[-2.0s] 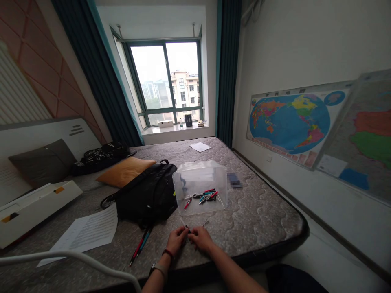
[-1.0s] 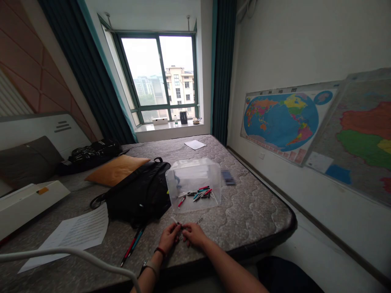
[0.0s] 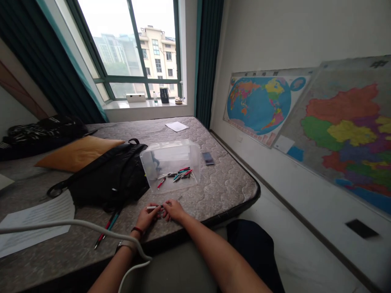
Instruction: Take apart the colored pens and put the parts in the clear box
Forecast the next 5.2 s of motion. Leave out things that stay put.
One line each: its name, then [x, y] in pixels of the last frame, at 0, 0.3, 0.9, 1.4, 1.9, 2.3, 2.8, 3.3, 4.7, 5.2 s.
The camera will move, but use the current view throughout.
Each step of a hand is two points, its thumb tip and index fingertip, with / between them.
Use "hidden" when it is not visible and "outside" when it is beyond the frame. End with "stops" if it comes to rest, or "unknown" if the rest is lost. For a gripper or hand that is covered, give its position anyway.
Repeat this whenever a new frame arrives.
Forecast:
white pen with black tip: [153, 208] [155, 208] [161, 207] [159, 207] [156, 206] [157, 206] [167, 208] [168, 206] hidden hidden
left hand: [161, 207]/[158, 207] [162, 208]/[159, 209] [155, 202]/[157, 214] [152, 200]/[156, 213] [149, 201]/[155, 211] [149, 201]/[156, 211] [164, 205]/[164, 212] [163, 209]/[164, 206] [164, 205]/[166, 211] [158, 211]/[162, 208]
right hand: [164, 205]/[162, 207] [165, 203]/[164, 212] [167, 199]/[166, 210] [168, 203]/[167, 207] [165, 210]/[167, 209] [177, 200]/[176, 200] [168, 204]/[171, 206] [173, 201]/[176, 200] [185, 199]/[184, 199] [203, 198]/[200, 192]

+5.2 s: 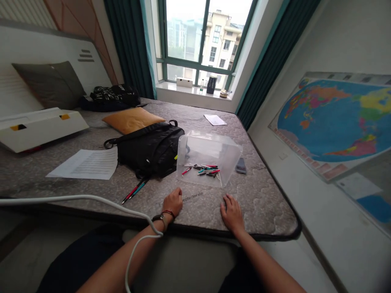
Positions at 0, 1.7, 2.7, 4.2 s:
teal pen: [137, 190] [129, 196] [158, 193] [191, 195]
left hand: [178, 197]/[182, 195] [146, 188]/[146, 183] [155, 191]/[157, 192] [190, 199]/[191, 195]
right hand: [224, 206]/[223, 198] [226, 205]/[225, 197] [226, 205]/[225, 197] [196, 188]/[194, 199]

